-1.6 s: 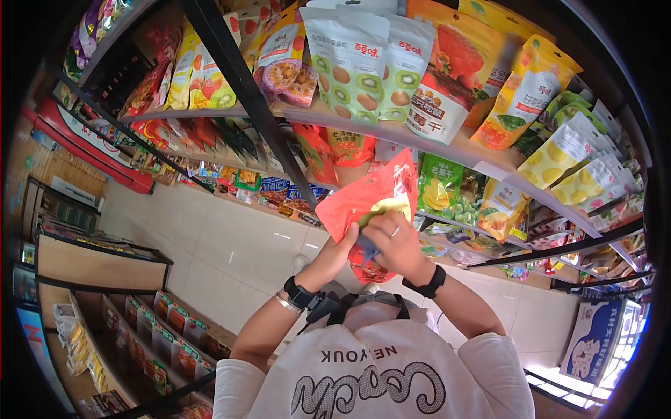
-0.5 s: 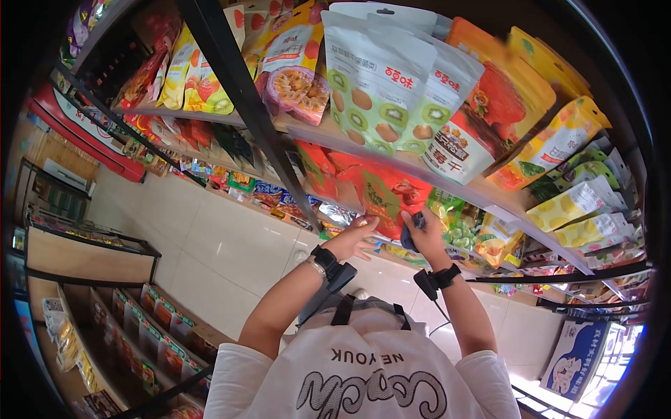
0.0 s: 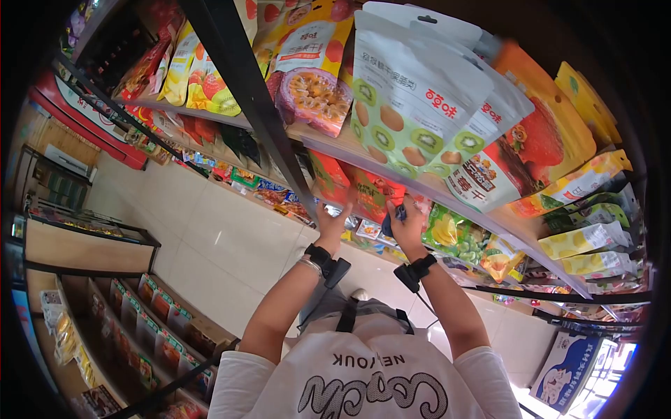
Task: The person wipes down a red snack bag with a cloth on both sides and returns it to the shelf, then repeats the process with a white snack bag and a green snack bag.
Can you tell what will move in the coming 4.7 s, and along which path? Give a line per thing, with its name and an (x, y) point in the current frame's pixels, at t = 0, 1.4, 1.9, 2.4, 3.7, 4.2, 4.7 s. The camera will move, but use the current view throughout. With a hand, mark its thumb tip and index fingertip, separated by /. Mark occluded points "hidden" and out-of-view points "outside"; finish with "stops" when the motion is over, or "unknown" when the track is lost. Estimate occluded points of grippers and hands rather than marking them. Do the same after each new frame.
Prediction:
blue-gray cloth: (394, 218) (412, 235) (426, 227) (423, 232) (462, 263) (486, 278) (478, 296)
white strawberry snack bag: (419, 207) (419, 207) (416, 213) (416, 221) (446, 241) (469, 271) (487, 314)
left hand: (350, 207)/(326, 196) (361, 221)/(354, 214) (409, 212)/(400, 200) (422, 203)/(416, 196) (430, 230)/(429, 227) (438, 275)/(442, 263) (449, 304)/(455, 296)
right hand: (389, 202)/(398, 201) (406, 227)/(414, 217) (421, 218)/(430, 210) (422, 212)/(423, 204) (456, 254)/(454, 247) (482, 267)/(490, 257) (477, 307)/(484, 291)

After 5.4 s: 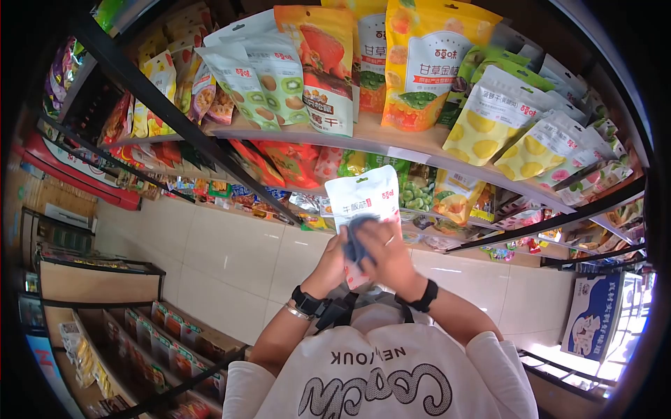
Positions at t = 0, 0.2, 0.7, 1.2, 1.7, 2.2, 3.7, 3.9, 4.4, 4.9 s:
blue-gray cloth: (359, 240) (366, 221) (353, 215) (368, 205) (347, 211) (340, 226) (378, 235) (348, 249) (336, 242) (355, 207)
white strawberry snack bag: (364, 222) (365, 227) (367, 219) (353, 215) (358, 206) (349, 209) (350, 217) (338, 201) (355, 214) (344, 219)
left hand: (340, 226)/(366, 226) (343, 227)/(367, 232) (345, 220)/(362, 221) (328, 213)/(352, 215) (328, 204)/(352, 204) (319, 209)/(349, 212) (322, 212)/(314, 198) (330, 232)/(343, 207) (326, 219)/(346, 216) (324, 214)/(352, 213)
right hand: (368, 256)/(359, 234) (378, 234)/(367, 211) (365, 225)/(356, 201) (379, 221)/(372, 195) (358, 228)/(346, 203) (346, 245)/(332, 225) (370, 231)/(373, 220) (350, 255)/(344, 236) (352, 256)/(333, 231) (361, 228)/(351, 199)

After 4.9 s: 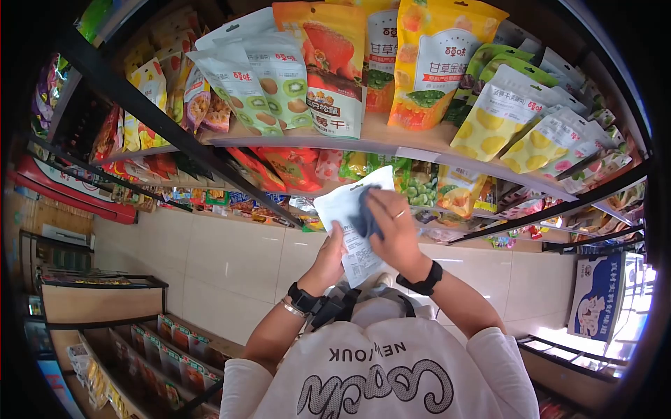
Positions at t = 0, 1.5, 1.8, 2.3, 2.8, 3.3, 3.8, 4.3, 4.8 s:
blue-gray cloth: (368, 212) (376, 206) (377, 202) (350, 260) (362, 258) (350, 241) (339, 244) (366, 216) (400, 189)
white strawberry snack bag: (356, 223) (360, 217) (356, 215) (355, 210) (338, 224) (321, 238) (323, 212) (342, 188) (377, 175)
left hand: (335, 220)/(363, 216) (326, 205)/(364, 204) (323, 204)/(360, 203) (315, 201)/(350, 198) unknown
right hand: (375, 232)/(364, 203) (380, 231)/(375, 206) (380, 226)/(375, 202) (365, 274)/(348, 256) (375, 275)/(357, 257) (360, 256)/(353, 231) (328, 262)/(341, 226) (367, 224)/(369, 211) (395, 195)/(397, 186)

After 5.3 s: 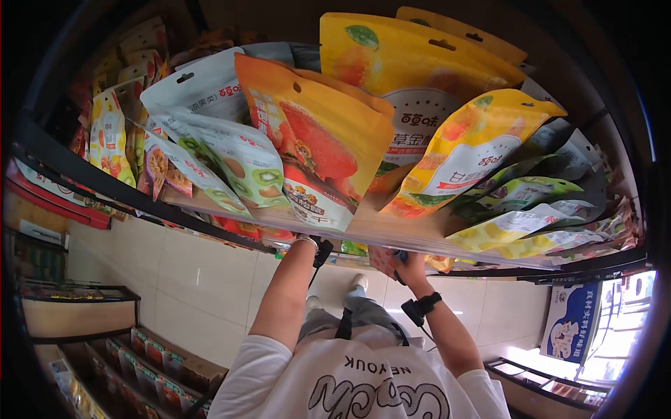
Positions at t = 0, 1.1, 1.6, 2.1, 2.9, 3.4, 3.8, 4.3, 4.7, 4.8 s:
blue-gray cloth: (401, 258) hidden (386, 259) (389, 257) (392, 275) (347, 294) (287, 322) (311, 294) (289, 309) (280, 327)
white strawberry snack bag: (383, 260) hidden hidden hidden (306, 234) stops
green dried mango bag: (365, 245) (365, 245) (365, 245) (370, 253) (357, 269) (314, 314) (276, 323) (278, 345) (269, 340) (276, 337)
left hand: (329, 206)/(322, 202) (321, 231)/(320, 230) (329, 237)/(328, 237) (359, 226)/(350, 222) (344, 258)/(350, 250) (310, 295)/(325, 289) (275, 294)/(293, 288) (289, 316)/(306, 306) (268, 297)/(297, 295) (269, 293)/(297, 292)
right hand: (391, 259)/(393, 246) (339, 230)/(341, 224) (384, 237)/(386, 230) (387, 236)/(390, 229) (376, 274)/(388, 270) (344, 305)/(353, 291) (298, 338)/(286, 327) (316, 305)/(307, 288) (300, 327)/(288, 316) (295, 335)/(280, 328)

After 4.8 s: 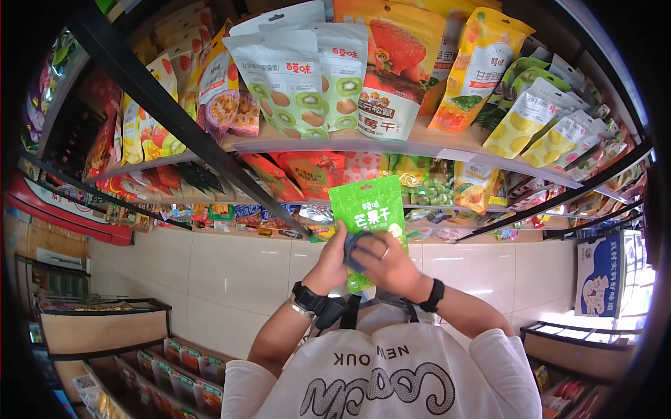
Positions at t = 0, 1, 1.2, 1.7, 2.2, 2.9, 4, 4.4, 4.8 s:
blue-gray cloth: (356, 250) (381, 231) (409, 205) (404, 237) (367, 252) (368, 251) (406, 222) (391, 242) (418, 226)
green dried mango bag: (369, 229) (367, 226) (366, 227) (375, 217) (357, 217) (372, 222) (398, 253) (401, 228) (420, 207)
left hand: (340, 220)/(365, 218) (338, 220)/(372, 217) (333, 220)/(365, 216) (351, 224)/(350, 205) (339, 221)/(367, 219) (357, 226)/(381, 224) (392, 235)/(409, 239) (377, 210)/(408, 216) (390, 185)/(422, 192)
right hand: (371, 260)/(358, 247) (391, 242)/(384, 228) (414, 210)/(412, 196) (389, 241)/(395, 228) (378, 266)/(366, 251) (385, 266)/(373, 250) (407, 240)/(405, 217) (400, 263)/(394, 243) (421, 249)/(410, 231)

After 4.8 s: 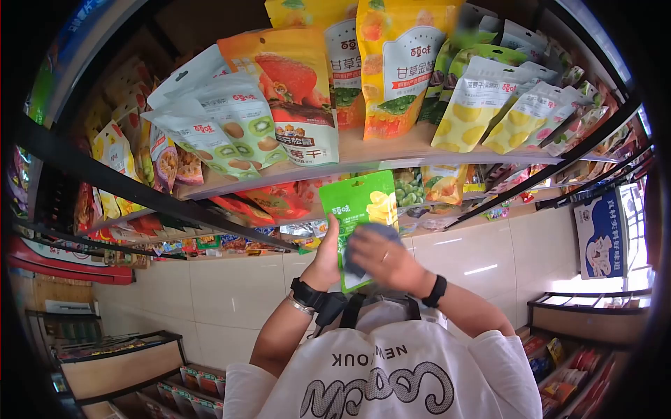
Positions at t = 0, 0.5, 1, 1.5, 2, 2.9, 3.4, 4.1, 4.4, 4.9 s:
blue-gray cloth: (367, 245) (389, 218) (402, 220) (396, 200) (364, 211) (399, 212) (395, 211) (406, 212) (424, 209) (403, 223)
green dried mango bag: (362, 228) (379, 201) (397, 198) (376, 197) (343, 193) (328, 192) stops
green dried mango bag: (366, 183) (366, 183) (366, 183) (366, 183) (366, 183) (366, 183) (379, 195) (385, 188) (390, 202) (416, 227)
left hand: (329, 210)/(368, 208) (359, 201)/(389, 197) (381, 203)/(382, 189) (357, 211)/(360, 205) (329, 215)/(329, 212) (355, 195)/(356, 194) (363, 184)/(354, 181) (373, 186)/(362, 181) (371, 213)/(373, 204) (384, 231)/(393, 225)
right hand: (375, 266)/(357, 253) (378, 238)/(389, 199) (395, 233)/(394, 216) (384, 196)/(381, 189) (351, 187)/(351, 182) (390, 181)/(393, 178) (390, 181)/(394, 175) (394, 182)/(397, 175) (413, 206)/(416, 202) (403, 243)/(402, 224)

